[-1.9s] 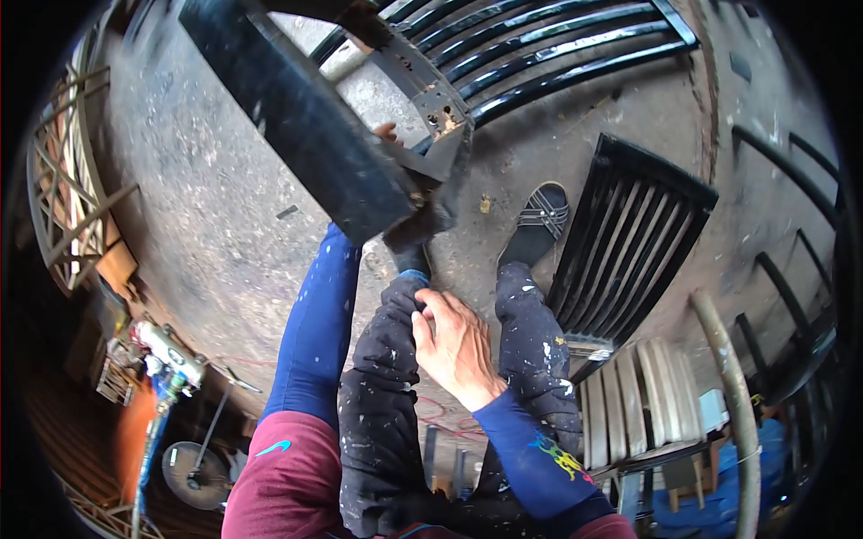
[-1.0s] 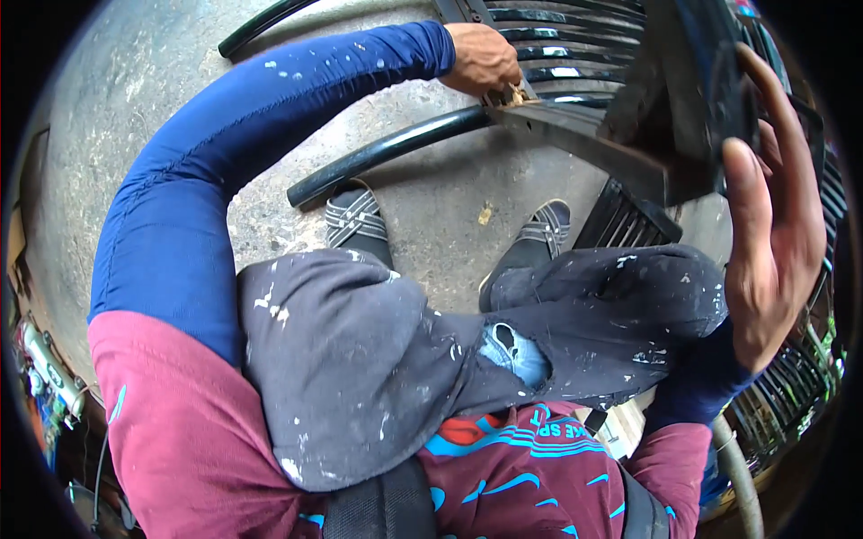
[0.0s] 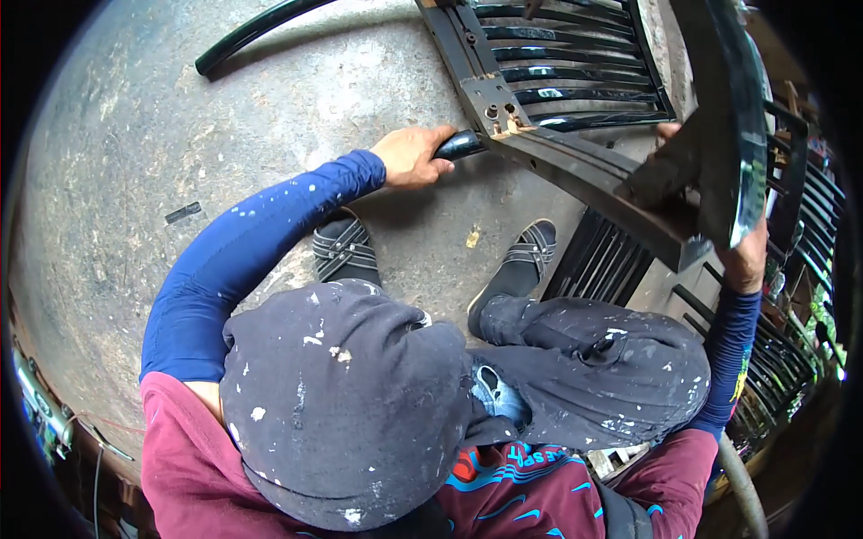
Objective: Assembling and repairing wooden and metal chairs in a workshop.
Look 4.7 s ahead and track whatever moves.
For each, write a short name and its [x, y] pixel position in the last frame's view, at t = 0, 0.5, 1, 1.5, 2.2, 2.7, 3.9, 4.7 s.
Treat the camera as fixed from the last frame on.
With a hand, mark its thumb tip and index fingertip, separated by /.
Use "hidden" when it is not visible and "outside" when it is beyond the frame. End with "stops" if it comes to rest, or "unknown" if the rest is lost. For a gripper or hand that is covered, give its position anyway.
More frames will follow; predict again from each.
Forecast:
black slatted chair with seat frame: [519, 81] [517, 77] [519, 78] [520, 76] [533, 60] [566, 64] [594, 135] [594, 154]
left hand: [449, 167]/[454, 137] [452, 166]/[458, 133] [451, 163]/[458, 133] [450, 166]/[457, 133] [448, 187]/[456, 164] [448, 172]/[472, 106] unknown
right hand: [726, 208]/[726, 130] [702, 233]/[705, 170] [707, 242]/[712, 187] [699, 241]/[709, 191] [669, 142]/[680, 125] [643, 40]/outside [618, 155]/[621, 157] [602, 172]/[604, 170]

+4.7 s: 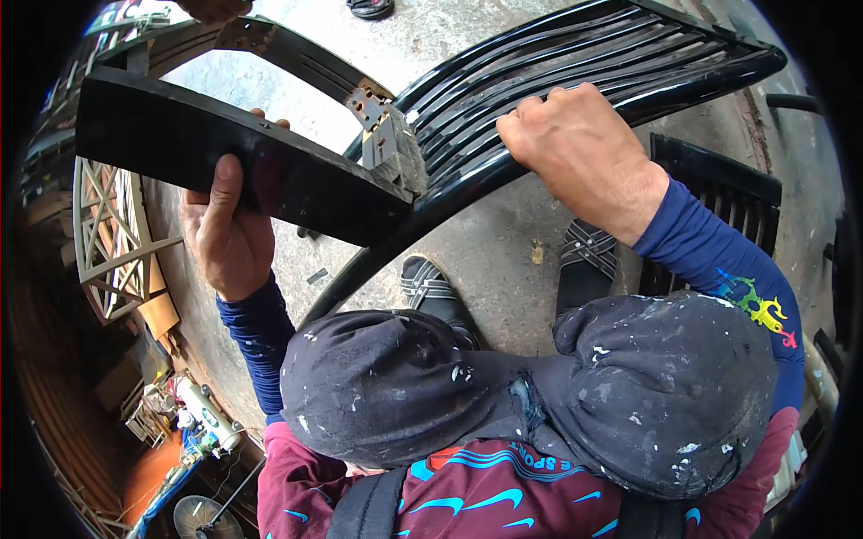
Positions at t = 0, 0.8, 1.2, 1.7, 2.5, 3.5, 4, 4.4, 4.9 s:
black slatted chair with seat frame: [431, 148] [414, 156] [379, 166] [322, 172] [289, 188] [343, 165] stops
left hand: [221, 175]/[220, 126] [309, 266]/[299, 216] [321, 303]/[324, 274] [315, 312]/[335, 290] [320, 306]/[337, 282] [305, 237]/[325, 211] [326, 213]/[360, 199] [327, 214]/[360, 203] [345, 238]/[361, 207]
right hand: [541, 138]/[539, 136] [544, 186]/[496, 146] [496, 203]/[458, 181] [505, 213]/[457, 201] [508, 202]/[453, 190] [497, 202]/[448, 189] [509, 208]/[466, 184] [494, 208]/[444, 187] [413, 183]/[372, 186]

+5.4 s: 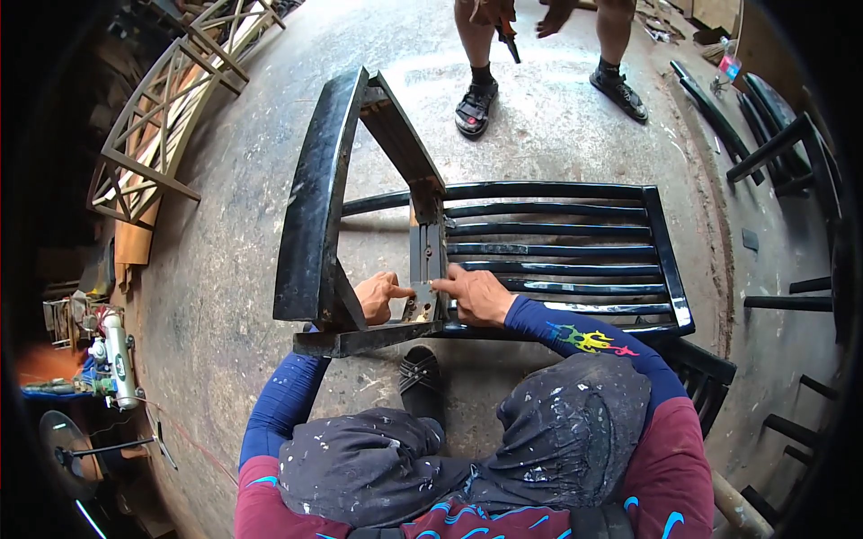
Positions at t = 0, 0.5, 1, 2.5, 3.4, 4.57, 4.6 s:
black slatted chair with seat frame: [445, 256] [464, 261] [510, 293] [526, 233] [501, 217] [450, 204] [450, 204]
left hand: [382, 301]/[412, 292] [359, 255]/[375, 237] [302, 138]/[347, 114] [426, 132]/[457, 138] [393, 38]/[392, 33] [412, 167]/[416, 170] [408, 169]/[411, 171]
right hand: [459, 303]/[435, 285] [515, 332]/[505, 287] [562, 322]/[554, 295] [600, 294]/[596, 261] [498, 22]/[499, 19] [639, 436]/[669, 436] [643, 446]/[672, 447]

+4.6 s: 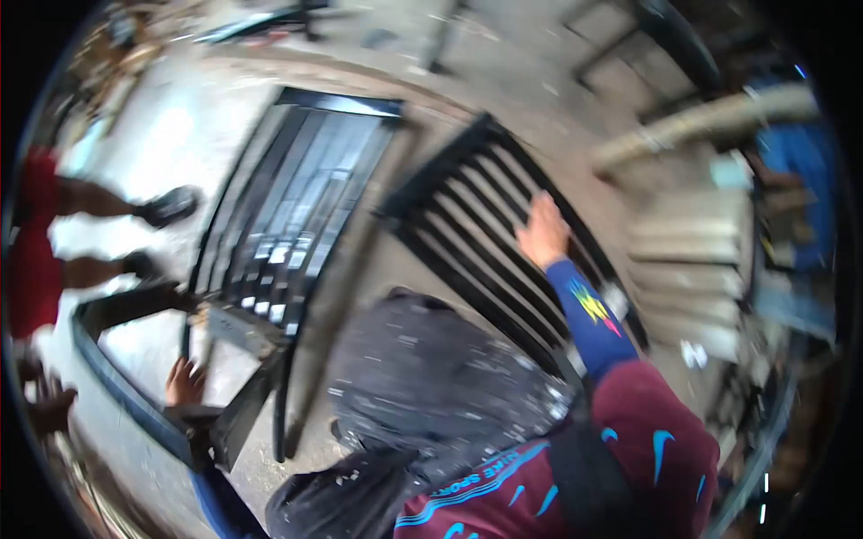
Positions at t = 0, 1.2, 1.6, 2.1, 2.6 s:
left hand: [183, 358]/[187, 352] [322, 511]/[326, 501] [273, 487]/[276, 481] [340, 482]/[333, 473] [449, 505]/[439, 499]
right hand: [522, 230]/[543, 199] [605, 319]/[600, 316] [518, 525]/[514, 518] outside/[526, 535] [587, 520]/[583, 515]

